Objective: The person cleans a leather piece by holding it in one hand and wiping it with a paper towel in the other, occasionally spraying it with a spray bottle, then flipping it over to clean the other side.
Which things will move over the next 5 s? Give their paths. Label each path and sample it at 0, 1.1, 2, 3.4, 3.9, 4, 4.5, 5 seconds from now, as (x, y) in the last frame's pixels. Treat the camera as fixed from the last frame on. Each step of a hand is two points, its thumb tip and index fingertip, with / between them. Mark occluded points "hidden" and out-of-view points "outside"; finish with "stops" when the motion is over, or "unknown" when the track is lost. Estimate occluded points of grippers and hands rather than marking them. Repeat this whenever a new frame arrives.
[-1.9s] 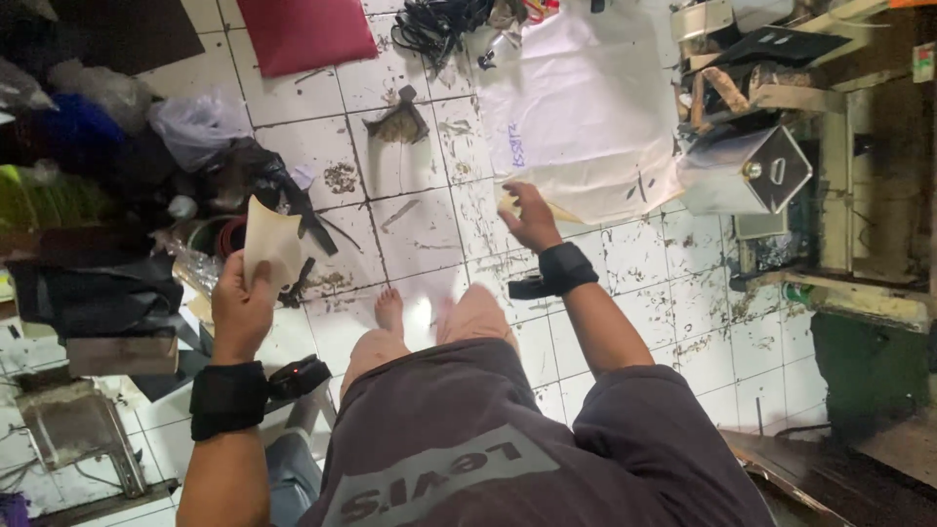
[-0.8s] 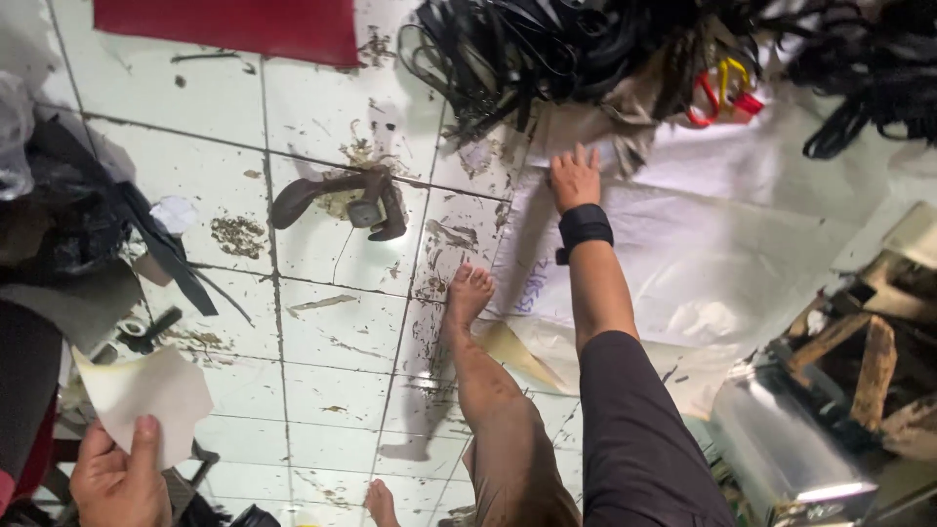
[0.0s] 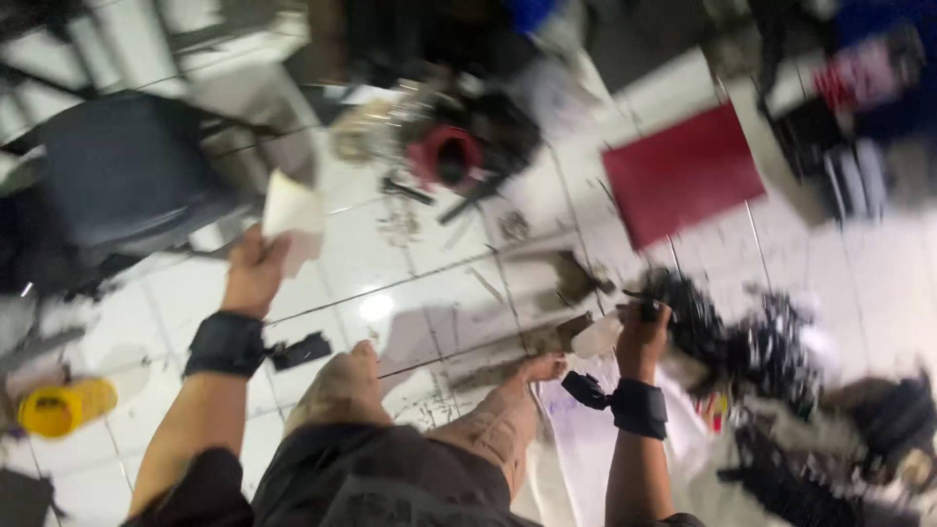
white paper towel: (293, 217) outside outside outside stops
white spray bottle with black trigger: (609, 331) (304, 181) outside (27, 114) (33, 122) (75, 95) outside outside
left hand: (287, 239)/(283, 236) (33, 392)/(30, 372) outside outside outside outside outside outside
right hand: (628, 303)/(632, 306) (256, 153)/(224, 122) outside outside outside outside outside outside

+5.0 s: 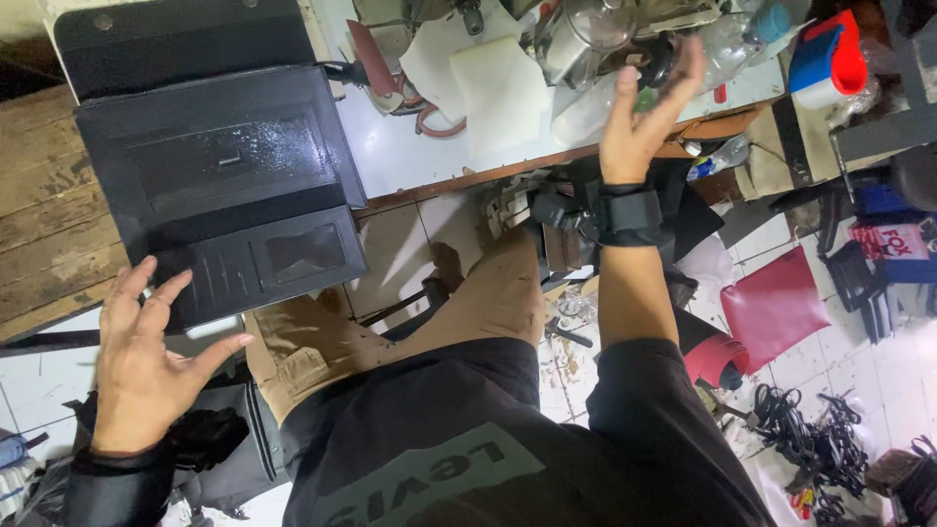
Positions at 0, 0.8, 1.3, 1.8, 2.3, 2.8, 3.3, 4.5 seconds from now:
white paper towel: (501, 91) (471, 62) (251, 121) (244, 146) (293, 208) (277, 175) (314, 212) (341, 222)
white spray bottle with black trigger: (603, 100) (585, 112) stops
black leather clutch wallet: (214, 161) (251, 161) (232, 160) (244, 164) (255, 183) (233, 192) (226, 190) (233, 195)
white sheet with cut edges: (451, 56) (454, 50) (388, 75) (452, 113) stops
left hand: (244, 340)/(185, 279) (208, 269)/(210, 254) (191, 271)/(180, 250) (185, 271)/(177, 246) (134, 263)/(133, 235) (166, 273)/(157, 256) (156, 265)/(151, 244) (135, 268)/(133, 239)
right hand: (629, 69)/(693, 38) (492, 109)/(504, 104) (313, 118)/(252, 104) (301, 143)/(232, 135) (338, 228)/(275, 228) (311, 208)/(252, 190) (343, 236)/(294, 223) (365, 251)/(323, 234)

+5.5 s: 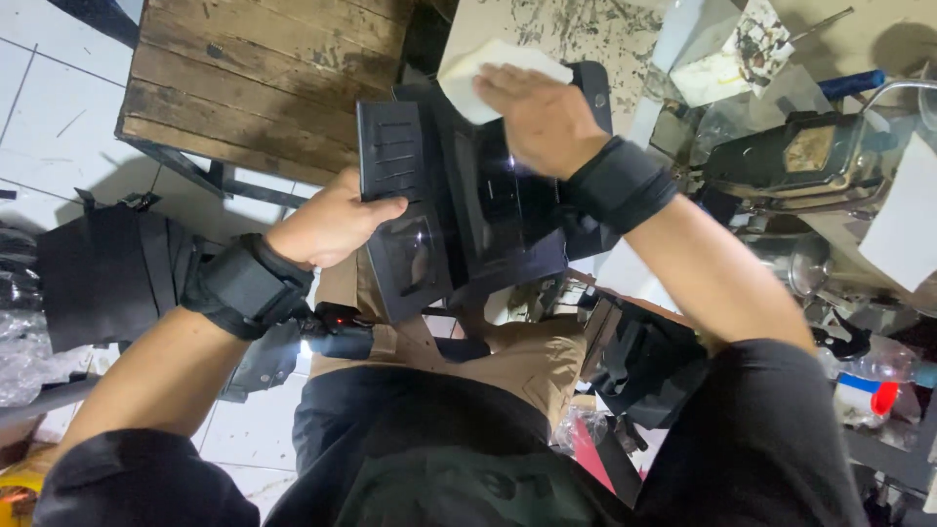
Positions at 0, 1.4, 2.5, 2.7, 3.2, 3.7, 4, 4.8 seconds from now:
white paper towel: (495, 79) (521, 114) (500, 212) (523, 204) (543, 159) (487, 203) (472, 157) (534, 245)
right hand: (522, 116)/(481, 77) (529, 165)/(503, 114) (523, 246)/(487, 213) (526, 240)/(504, 202) (544, 202)/(527, 166) (505, 238)/(467, 201) (468, 205)/(437, 171) (527, 270)/(509, 234)

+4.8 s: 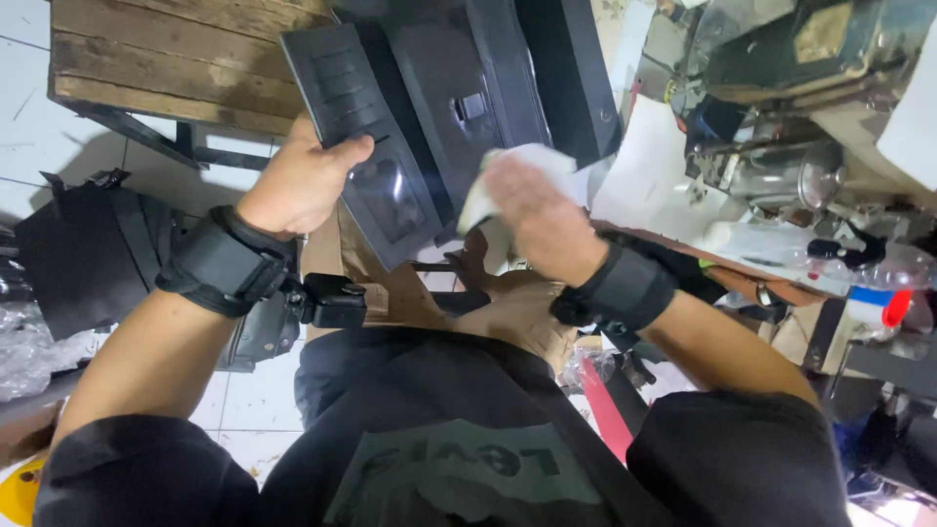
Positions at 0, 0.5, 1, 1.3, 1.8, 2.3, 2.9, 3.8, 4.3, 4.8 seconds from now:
white paper towel: (515, 183) (511, 201) (514, 148) (514, 149) (489, 177) (471, 140) (505, 68) (522, 121) (398, 12) (464, 31)
left hand: (368, 145)/(375, 120) (373, 142)/(384, 129) (372, 147)/(381, 126) (369, 151)/(378, 134) (367, 147)/(376, 124) (369, 154)/(375, 123) (371, 153)/(377, 124) (366, 144)/(372, 118) (376, 155)/(385, 145) (374, 150)/(380, 124)
right hand: (510, 212)/(487, 173) (518, 225)/(484, 188) (516, 175)/(492, 129) (516, 171)/(489, 129) (497, 197)/(454, 166) (479, 161)/(439, 131) (522, 92)/(476, 53) (542, 152)/(505, 102) (411, 55)/(348, 17) (481, 68)/(444, 13)

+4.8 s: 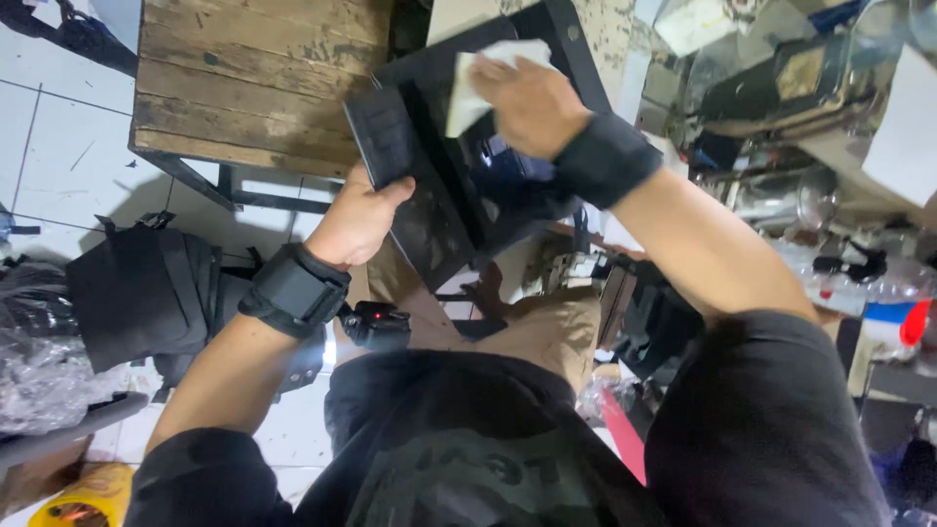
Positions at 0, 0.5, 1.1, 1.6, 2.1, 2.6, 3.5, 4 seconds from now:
white paper towel: (490, 82) (536, 237) (507, 249) (491, 210) (510, 195) (369, 122) (425, 227) (379, 149)
black leather clutch wallet: (480, 143) (495, 167) (505, 171) (501, 168) (503, 165) (494, 157) stops
left hand: (414, 184)/(419, 162) (414, 175)/(431, 173) (396, 185)/(457, 185) (385, 189)/(453, 188) (390, 188)/(460, 191) (359, 183)/(434, 164) (342, 191)/(424, 184) (332, 192)/(407, 169)
right hand: (506, 112)/(473, 69) (545, 265)/(520, 236) (515, 274)/(491, 240) (523, 225)/(494, 193) (530, 220)/(510, 188) (408, 157)/(361, 132) (458, 259)/(401, 241) (404, 195)/(356, 162)

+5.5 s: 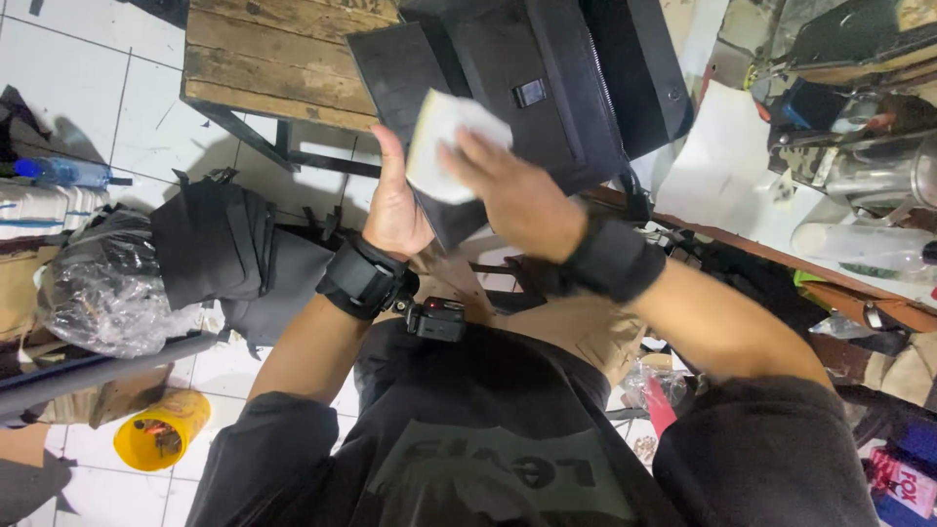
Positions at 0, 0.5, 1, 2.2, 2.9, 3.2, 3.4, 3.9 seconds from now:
white paper towel: (454, 146) (473, 200) (453, 133) (643, 46) (637, 203) (576, 175) (574, 171) (582, 156)
black leather clutch wallet: (520, 95) (531, 87) (539, 88) (547, 81) (547, 80) (568, 85) (567, 87) (529, 75)
left hand: (377, 127)/(466, 122) (363, 129)/(454, 124) (393, 126)/(462, 108) (471, 134)/(474, 90) (525, 123)/(534, 95) (502, 139)/(516, 99) (481, 66)/outside (412, 45)/(386, 21)
right hand: (500, 192)/(446, 143) (513, 237)/(456, 204) (499, 185)/(442, 129) (644, 81)/(617, 66) (662, 204)/(629, 188) (583, 219)/(551, 186) (578, 224)/(549, 181) (584, 215)/(561, 165)

